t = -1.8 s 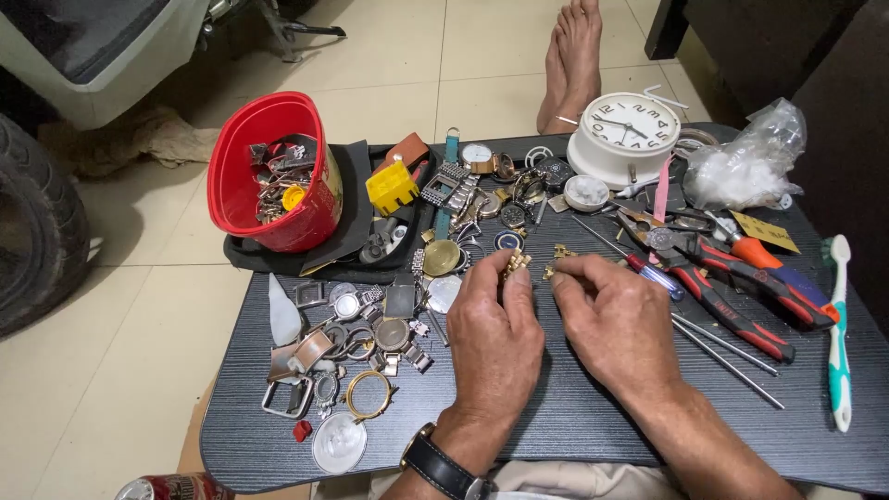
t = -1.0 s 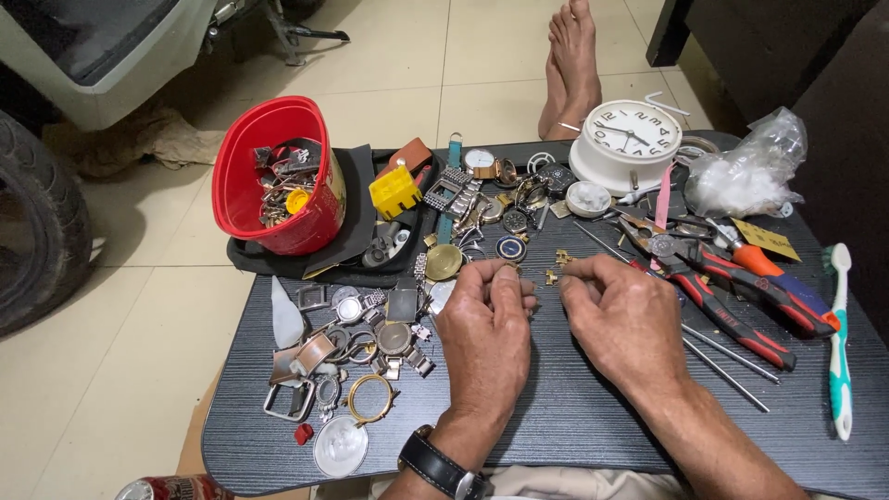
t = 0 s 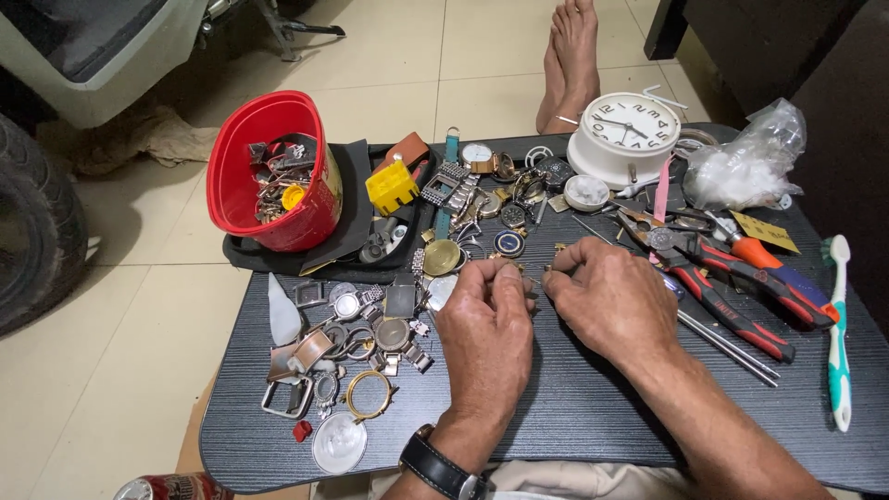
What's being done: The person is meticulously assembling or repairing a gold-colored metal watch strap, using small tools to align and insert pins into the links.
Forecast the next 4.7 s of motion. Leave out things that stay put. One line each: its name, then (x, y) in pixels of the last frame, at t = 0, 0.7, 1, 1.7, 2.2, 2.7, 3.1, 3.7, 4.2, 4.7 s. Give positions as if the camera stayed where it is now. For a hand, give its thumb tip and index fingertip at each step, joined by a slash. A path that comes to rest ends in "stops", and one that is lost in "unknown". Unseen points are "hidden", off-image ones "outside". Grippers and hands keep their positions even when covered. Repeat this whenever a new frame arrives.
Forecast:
gold metal watch strap: (529, 289) (530, 290) (531, 289) (551, 295) (565, 300) (568, 300) (565, 301) (563, 296) (562, 291) (528, 274)
small gold strap link: (546, 274) (537, 269) (546, 272) (574, 282) (564, 286) (565, 284) (565, 286) (563, 289) (561, 285) hidden
left hand: (513, 279)/(519, 274) (514, 277)/(518, 273) (513, 276)/(522, 278) (539, 286)/(543, 286) (546, 292)/(551, 299) (551, 294)/(551, 303) (546, 294)/(555, 295) (548, 293)/(552, 302) (550, 294)/(550, 308) (518, 276)/(522, 280)
right hand: (551, 281)/(565, 278) (549, 272)/(554, 264) (549, 276)/(557, 276) (584, 290)/(569, 271) (576, 294)/(564, 277) (579, 289)/(585, 264) (580, 291)/(589, 267) (578, 293)/(596, 267) (579, 288)/(594, 244) (560, 281)/(572, 273)

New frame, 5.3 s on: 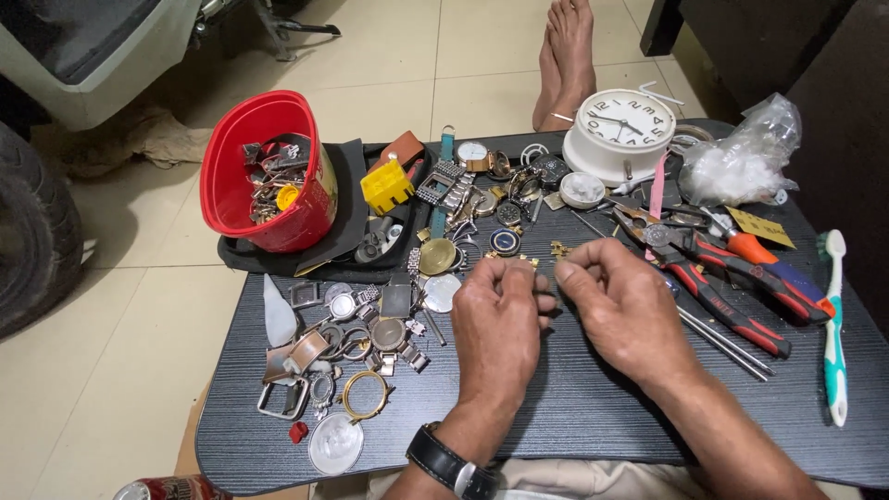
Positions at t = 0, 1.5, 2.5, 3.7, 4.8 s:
gold metal watch strap: (529, 265) (547, 268) (549, 290) (527, 299) (524, 298)
small watchmaker's hammer: (686, 321) (686, 321) (686, 321) (626, 292) (618, 303)
left hand: (522, 269)/(539, 278) (536, 276)/(552, 280) (558, 314)/(565, 277) (570, 308)/(567, 305) (572, 313)/(561, 314)
right hand: (564, 276)/(564, 278) (558, 283)/(588, 268) (569, 296)/(564, 286) (636, 304)/(644, 306) (626, 317)/(628, 315)

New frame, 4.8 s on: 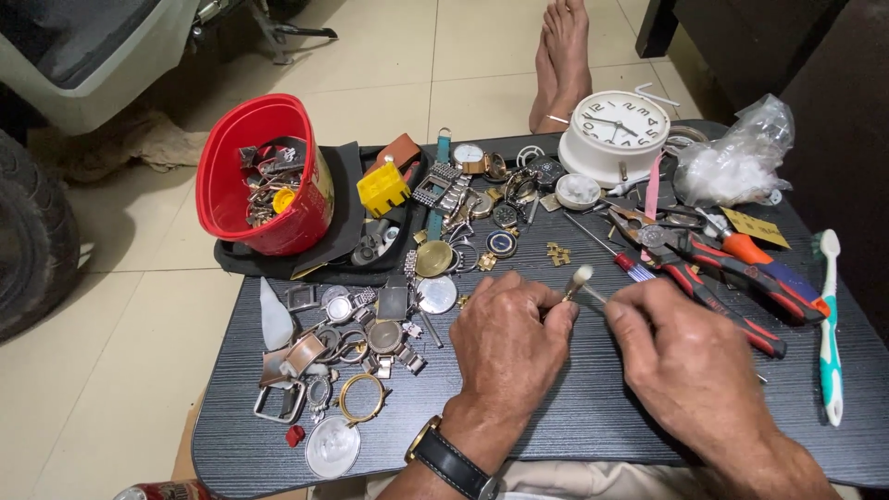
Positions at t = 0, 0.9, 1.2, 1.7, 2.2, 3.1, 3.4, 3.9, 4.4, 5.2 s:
gold metal watch strap: (517, 297) (527, 295) (528, 296) (524, 281) (520, 284) (533, 275) (539, 278) (541, 270) (510, 276) (519, 274)
small watchmaker's hammer: (607, 301) (633, 289) (693, 341) stops
gold strap link section: (554, 251) (554, 251) (554, 251) (555, 254) (556, 257) (545, 263) (541, 266) (549, 257) (543, 298) (548, 301)
left hand: (565, 311)/(554, 313) (551, 285)/(551, 289) (550, 290)/(548, 292) (540, 289)/(533, 268) (536, 279)/(541, 278) (540, 283)/(547, 282) (533, 281)/(545, 284) (531, 279)/(542, 276) (492, 266)/(505, 256) (503, 273)/(512, 257)
right hand: (618, 315)/(620, 313) (649, 301)/(654, 303) (624, 265)/(628, 263) (566, 249)/(573, 257) (569, 263)/(556, 239) (558, 277)/(550, 247) (555, 276)/(540, 259) (565, 269)/(557, 252) (561, 299)/(543, 289) (577, 263)/(577, 251)

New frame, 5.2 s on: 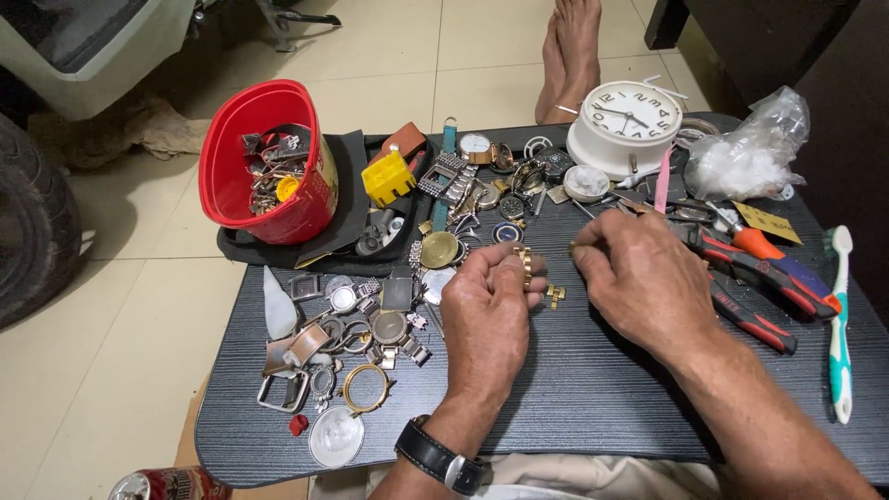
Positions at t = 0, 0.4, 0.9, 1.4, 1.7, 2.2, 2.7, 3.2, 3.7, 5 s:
gold metal watch strap: (525, 267) (525, 269) (515, 257) (523, 256) (531, 254) (530, 261) (535, 260) (549, 279) (498, 288) (560, 278)
left hand: (509, 265)/(518, 250) (504, 256)/(516, 253) (495, 250)/(507, 248) (503, 253)/(515, 247) (528, 265)/(502, 230) (541, 267)/(517, 248) (549, 270)/(524, 245) (535, 277)/(547, 278) (463, 249)/(476, 252) (545, 275)/(554, 285)
right hand: (584, 257)/(583, 245) (581, 253)/(580, 231) (566, 276)/(545, 255) (530, 292)/(536, 279) (546, 278)/(548, 271) (552, 276)/(555, 270) (563, 267)/(560, 268) (567, 273)/(563, 266) (578, 279)/(583, 254) (577, 277)/(572, 260)

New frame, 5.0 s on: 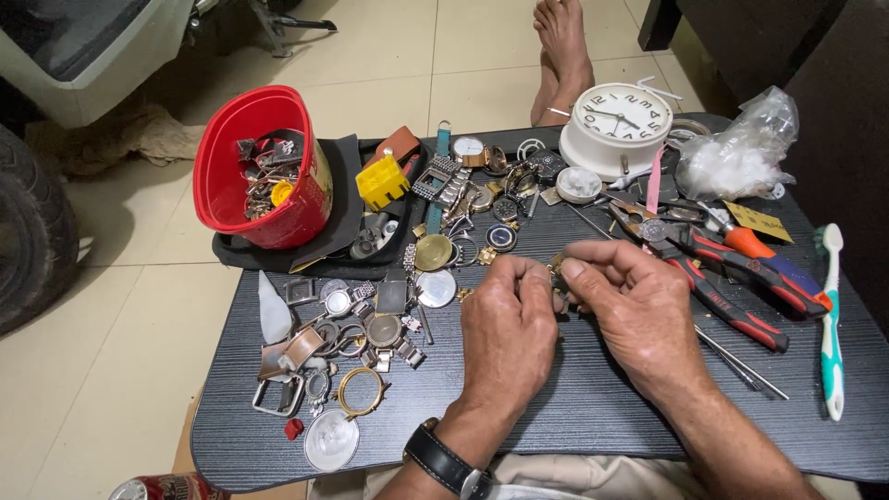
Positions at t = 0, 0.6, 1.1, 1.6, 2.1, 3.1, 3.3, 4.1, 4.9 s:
gold metal watch strap: (554, 278) (558, 280) (558, 276) (558, 279) (563, 299) (555, 275) (554, 275) (555, 273) (536, 280)
gold strap link piece: (557, 261) (559, 262) (558, 265) (559, 268) (569, 257) (555, 264) (554, 264) (555, 263) (556, 289)
right hand: (571, 276)/(566, 260) (573, 273)/(562, 257) (571, 277)/(560, 261) (571, 283)/(558, 262) (582, 262)/(576, 243) (566, 281)/(560, 269) (565, 282)/(562, 274) (569, 280)/(561, 268) (607, 273)/(611, 263)

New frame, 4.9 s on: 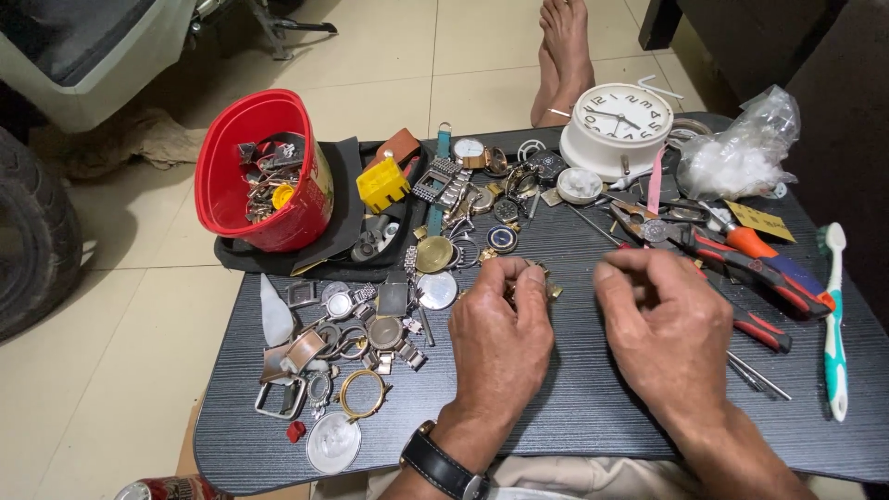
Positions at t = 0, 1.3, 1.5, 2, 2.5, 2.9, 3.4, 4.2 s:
gold metal watch strap: (535, 283) (533, 285) (519, 293) (523, 292) (484, 299) stops
small watchmaker's hammer: (736, 361) (622, 277) (612, 287) (609, 285) (630, 282) (629, 311) (623, 310) (619, 313)
left hand: (536, 275)/(539, 278) (540, 287)/(541, 293) (544, 289)/(545, 295) (551, 291)/(554, 300) (574, 308)/(570, 316) (574, 311)/(571, 318) (575, 315)/(570, 317) (577, 319)/(569, 317)
right hand: (605, 275)/(609, 266) (588, 287)/(578, 296) (572, 291)/(568, 294) (578, 282)/(567, 286) (644, 299)/(643, 299) (643, 327)/(647, 322) (641, 324)/(641, 323) (635, 330)/(635, 333)

